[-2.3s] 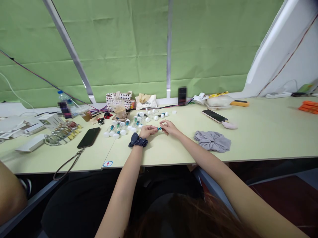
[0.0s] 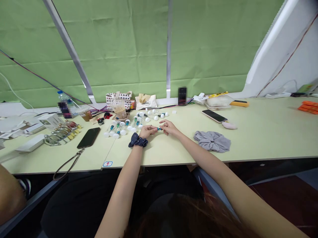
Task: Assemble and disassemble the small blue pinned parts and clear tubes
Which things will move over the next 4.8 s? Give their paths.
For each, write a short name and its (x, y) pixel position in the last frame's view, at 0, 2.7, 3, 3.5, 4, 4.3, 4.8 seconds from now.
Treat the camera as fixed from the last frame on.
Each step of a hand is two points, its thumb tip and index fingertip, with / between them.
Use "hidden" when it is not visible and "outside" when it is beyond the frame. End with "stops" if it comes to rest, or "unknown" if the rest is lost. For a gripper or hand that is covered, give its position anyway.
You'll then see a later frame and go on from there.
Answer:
small blue pinned part: (160, 129) (179, 116) (178, 114) (173, 121) (162, 127) (162, 128) (159, 128)
white tube cap: hidden hidden (160, 102) (158, 121) (154, 128) (158, 128) (155, 128)
right hand: (159, 127)/(159, 124) (172, 115)/(174, 119) (175, 111)/(176, 116) (168, 117)/(170, 121) (158, 123)/(160, 125) (158, 125)/(159, 126) (156, 123)/(156, 127)

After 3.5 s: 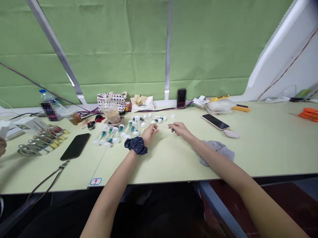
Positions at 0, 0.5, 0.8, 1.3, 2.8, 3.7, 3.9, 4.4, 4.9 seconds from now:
small blue pinned part: (172, 130) (161, 137) (160, 138) (157, 137) (153, 135) (151, 137) (153, 138) (153, 135) (145, 129)
white tube cap: (156, 130) (151, 138) (155, 137) (152, 137) (149, 137) (146, 139) hidden hidden hidden
clear tube with white cap: hidden hidden hidden hidden hidden (160, 136) (158, 138) (156, 131) (147, 141)
left hand: (158, 130)/(158, 129) (153, 137)/(153, 134) (154, 139)/(154, 136) (154, 138)/(153, 135) (151, 137)/(149, 134) (152, 139)/(149, 135) (154, 140)/(151, 136) (152, 137)/(150, 134) (145, 133)/(146, 125)
right hand: (168, 125)/(170, 129) (156, 133)/(157, 135) (155, 135)/(157, 136) (153, 132)/(154, 136) (162, 133)/(161, 133) (162, 136)/(161, 137) (159, 137)/(159, 139) (153, 130)/(155, 129) (153, 117)/(154, 122)

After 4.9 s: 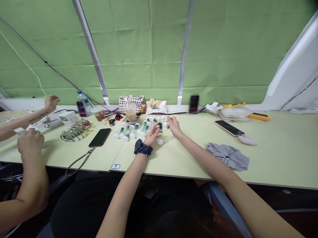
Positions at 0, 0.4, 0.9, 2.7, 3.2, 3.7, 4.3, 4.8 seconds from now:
left hand: (160, 129)/(160, 123) (162, 132)/(163, 127) (162, 133)/(163, 125) (157, 128)/(153, 119) (160, 130)/(157, 122) (159, 130)/(156, 121) (126, 132)/(118, 129) (126, 133)/(125, 134)
right hand: (168, 115)/(168, 121) (157, 123)/(158, 123) (156, 125)/(155, 125) unknown

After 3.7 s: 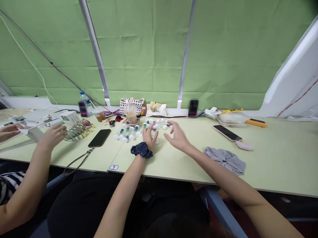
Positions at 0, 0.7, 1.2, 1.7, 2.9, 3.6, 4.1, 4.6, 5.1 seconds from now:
teal-blue pinned part: hidden hidden hidden hidden (162, 139) (164, 140) (169, 137) (162, 136) (161, 139)
clear plastic tube: hidden hidden hidden hidden (165, 139) (160, 139) (173, 134) (165, 135) (165, 139)
left hand: (158, 132)/(155, 124) (125, 134)/(118, 130) (126, 134)/(125, 135) (146, 137)/(142, 135) unknown

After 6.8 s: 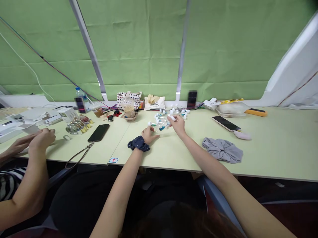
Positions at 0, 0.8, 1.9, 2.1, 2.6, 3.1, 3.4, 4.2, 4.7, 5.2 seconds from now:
clear plastic tube: (167, 124) (162, 129) (167, 129) (171, 128) (180, 123) (189, 118) (193, 118) hidden hidden hidden
round white cap: hidden (151, 130) (155, 133) (155, 134) (153, 133) (144, 131) (142, 128) (141, 119) stops
left hand: (160, 136)/(155, 131) (158, 131)/(158, 127) (161, 133)/(156, 132) (161, 133)/(156, 133) (155, 133)/(156, 128) (145, 131)/(145, 128) (141, 131)/(143, 127) (145, 129)/(145, 126) (141, 123)/(140, 119) (139, 130)/(137, 123)
right hand: (166, 119)/(169, 118) (166, 124)/(169, 127) (171, 125)/(173, 128) (176, 125)/(177, 127) unknown

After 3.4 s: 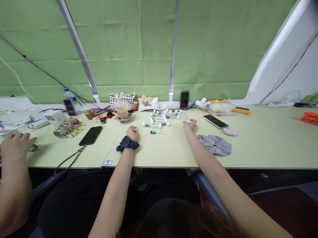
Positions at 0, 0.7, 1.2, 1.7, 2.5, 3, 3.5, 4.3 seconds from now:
round white cap: (136, 128) (133, 119) stops
small teal pinned part: (148, 125) (148, 125) (148, 125) (148, 125) (148, 125) (146, 125) (146, 130) (147, 132)
left hand: (136, 132)/(137, 128) (140, 129)/(139, 127) (135, 124)/(134, 120) (133, 131)/(131, 124) (130, 130)/(128, 126) (138, 130)/(136, 124) (151, 130)/(147, 128) (153, 132)/(151, 135)
right hand: (185, 122)/(191, 120) (184, 118)/(186, 114) (140, 122)/(138, 124) (138, 122)/(137, 121) (182, 119)/(185, 117) (155, 128)/(155, 125) unknown

